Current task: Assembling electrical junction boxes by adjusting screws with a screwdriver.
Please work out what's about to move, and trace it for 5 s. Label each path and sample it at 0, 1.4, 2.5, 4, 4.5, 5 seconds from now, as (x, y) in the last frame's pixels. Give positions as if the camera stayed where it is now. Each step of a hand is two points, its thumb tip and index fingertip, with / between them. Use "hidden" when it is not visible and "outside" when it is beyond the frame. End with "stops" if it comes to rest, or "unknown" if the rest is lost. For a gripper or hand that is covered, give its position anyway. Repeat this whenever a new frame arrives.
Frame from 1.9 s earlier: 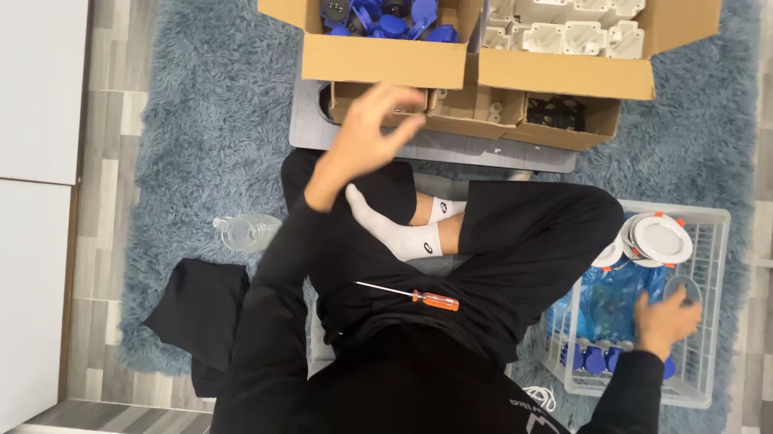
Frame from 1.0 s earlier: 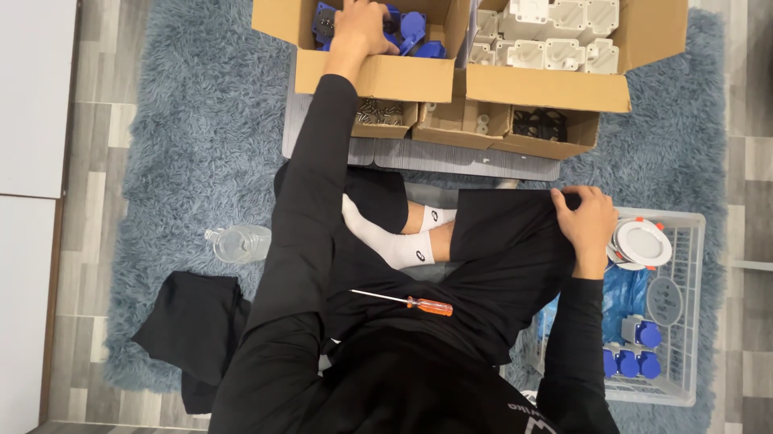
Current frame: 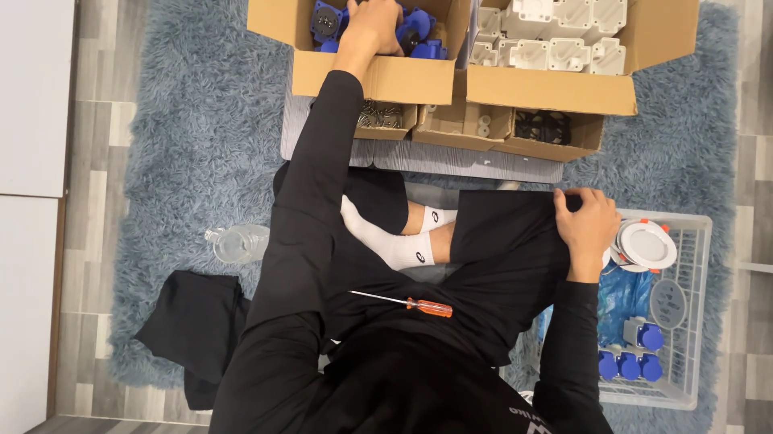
black rubber gasket: hidden hidden hidden (548, 140) (479, 178) (441, 200)
left hand: (396, 57)/(397, 26) (414, 193)/(428, 154) (428, 204)/(432, 162) (424, 197)/(426, 165) (442, 204)/(436, 171) (432, 208)/(434, 203)
right hand: (558, 192)/(569, 198) (536, 132)/(531, 133) (538, 139)/(537, 130) (567, 147)/(565, 140) (495, 185)/(494, 180) (456, 203)/(453, 195)

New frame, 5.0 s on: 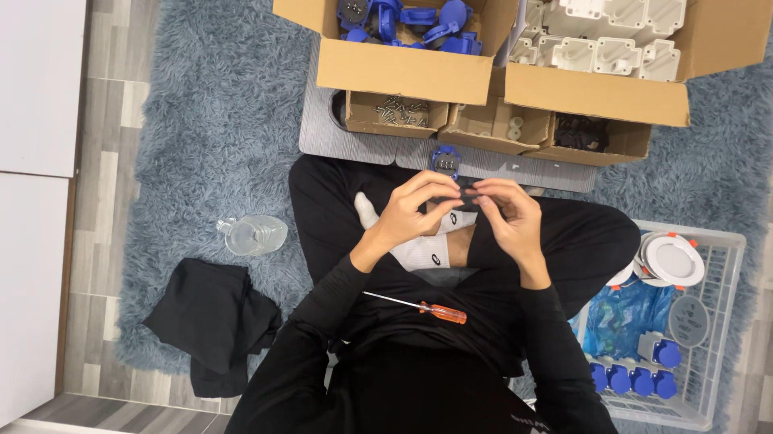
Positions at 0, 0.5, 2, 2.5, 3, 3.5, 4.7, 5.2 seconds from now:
black rubber gasket: (466, 193) (464, 193) (460, 183) (458, 171) stops
left hand: (458, 201)/(461, 197) (450, 197)/(454, 195) (446, 189)/(449, 189) (444, 182)/(447, 184) (444, 171)/(448, 174) (442, 172)/(445, 172) (452, 183)/(444, 166) (453, 184)/(448, 166)
right hand: (481, 196)/(478, 188) (472, 199)/(473, 190) (471, 189)/(471, 187) (471, 183)/(469, 181) (469, 175)/(467, 173) (465, 167)/(463, 164) (465, 174)/(463, 172) (468, 178)/(465, 177)

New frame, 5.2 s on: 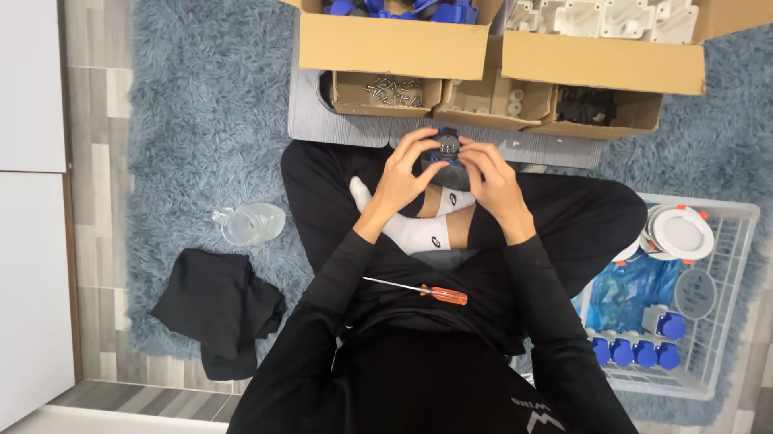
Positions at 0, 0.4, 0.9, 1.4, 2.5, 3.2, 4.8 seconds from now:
blue socket cover: (446, 147) (447, 148) (449, 151) (449, 148) (448, 149) (455, 163) (429, 176)
black rubber gasket: (447, 146) (448, 146) (450, 149) (449, 147) (448, 149) (455, 164) (429, 176)
left hand: (446, 161)/(441, 142) (446, 161)/(443, 151) (447, 163)/(444, 152) (444, 158)/(441, 156) (448, 164)/(435, 141) (455, 179)/(446, 149) (411, 167)/(406, 173)
right hand: (461, 154)/(458, 154) (461, 156)/(457, 154) (461, 155)/(458, 153) (460, 156)/(458, 155) (459, 163)/(459, 160) (473, 152)/(473, 149) outside

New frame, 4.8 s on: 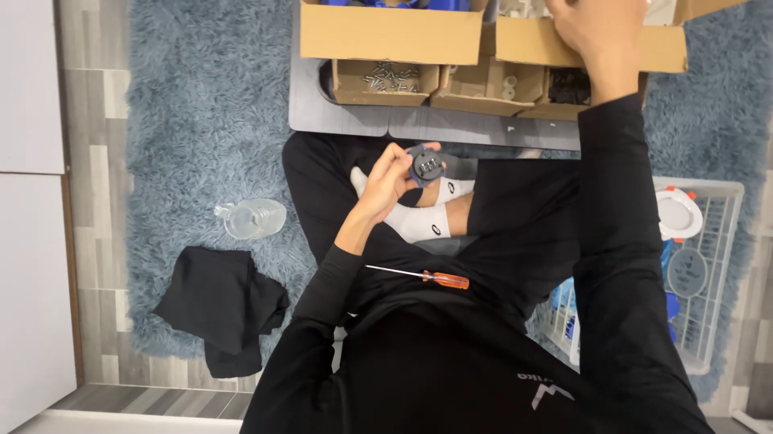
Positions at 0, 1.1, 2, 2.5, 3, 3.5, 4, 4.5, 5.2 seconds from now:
blue socket cover: (426, 165) (410, 154) (450, 191) (438, 186) (412, 179) (410, 184) (406, 183) (404, 182) (401, 177)
white junction box housing: hidden (514, 147) (451, 196) (441, 181) (418, 171) (418, 177) (415, 175) (413, 174) (409, 168)
small white grommet: hidden hidden hidden hidden hidden hidden hidden (487, 82) (447, 176)
left hand: (409, 157)/(404, 164) (422, 172)/(410, 139) (456, 208)/(456, 176) (441, 193)/(436, 151) (422, 178)/(417, 151) (430, 191)/(420, 162) (424, 184)/(416, 162) (421, 182)/(413, 160) (417, 175)/(409, 153)
right hand: outside (512, 158)/(525, 147) (441, 212)/(458, 163) (436, 204)/(446, 162) (469, 99)/(473, 87) (467, 93)/(463, 104) (464, 87)/(475, 107) (488, 91)/(478, 79) (441, 183)/(444, 166)

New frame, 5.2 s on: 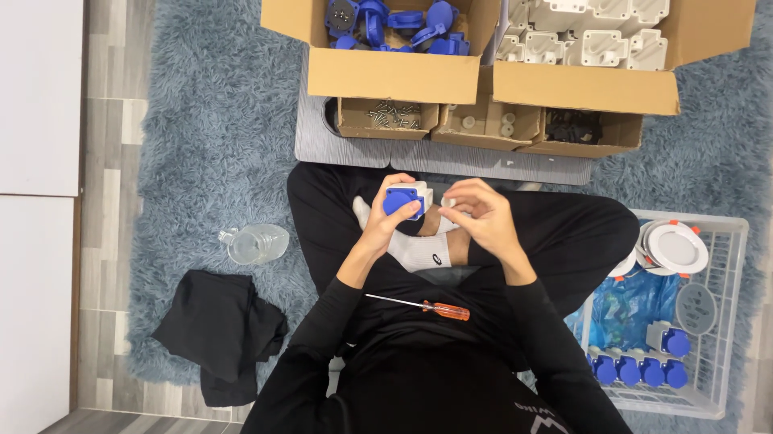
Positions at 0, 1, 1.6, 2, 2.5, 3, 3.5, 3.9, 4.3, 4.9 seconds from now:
blue socket cover: (403, 203) (412, 208) (421, 217) (436, 226) (419, 192) (422, 172) (428, 166) (428, 165) (427, 162) (430, 157)
white junction box housing: (412, 194) (419, 200) (426, 204) (436, 209) (421, 183) (421, 174) (427, 169) (426, 167) stops
orange-handled screwdriver: (431, 306) (431, 306) (431, 306) (431, 306) (431, 306) (430, 310) (428, 309) (427, 301) (478, 226) (465, 141)
left hand: (419, 202)/(411, 180) (429, 212)/(420, 185) (446, 231)/(431, 192) (457, 236)/(441, 197) (441, 204)/(424, 169) (434, 187)/(423, 151) (444, 182)/(427, 148) (443, 180)/(425, 147) (445, 178)/(424, 146) (444, 172)/(424, 143)
right hand: (443, 210)/(446, 193) (440, 213)/(439, 202) (446, 212)/(448, 203) (457, 198)/(449, 213) (438, 220)/(436, 228) (435, 306)/(435, 303) (443, 320)/(439, 309) (445, 313)/(435, 296) (496, 234)/(501, 207) (483, 152)/(512, 140)

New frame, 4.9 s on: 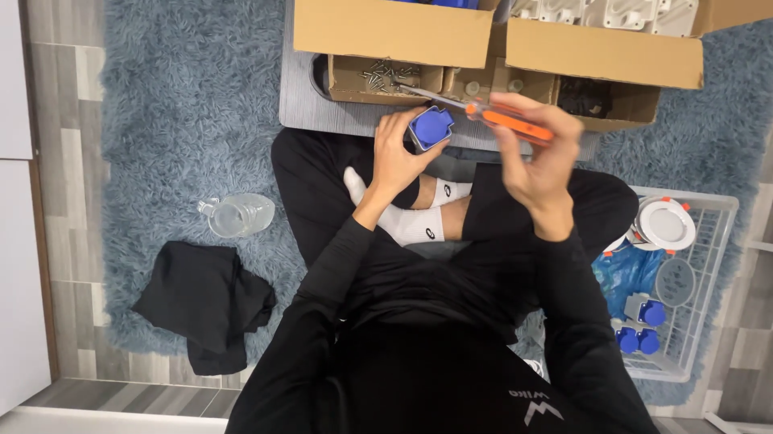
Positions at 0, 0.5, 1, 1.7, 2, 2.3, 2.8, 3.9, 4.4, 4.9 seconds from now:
orange-handled screwdriver: (481, 113) (451, 90) (508, 95) (526, 105) (536, 105) (548, 101) (549, 105) (586, 91) (546, 83) (507, 87)
small metal screw: hidden hidden (395, 72) (396, 82) (397, 82) (398, 79) (399, 85) (486, 128) (462, 125) (457, 126)
left hand: (445, 143)/(425, 110) (451, 141)/(424, 108) (397, 97)/(383, 73) (394, 86)/(399, 72) (391, 80)/(397, 73) (397, 86)/(394, 78) (393, 86)/(393, 79) (441, 160)/(439, 121) (443, 146)/(444, 115) (439, 145)/(440, 117)
right hand: (496, 126)/(533, 114) (454, 100)/(470, 77) (533, 103)/(561, 94) (559, 110)/(585, 98) (573, 109)/(597, 98) (591, 106)/(615, 95) (594, 109)/(616, 97) (602, 78)/(686, 27) (557, 77)/(619, 15) (512, 92)/(536, 19)

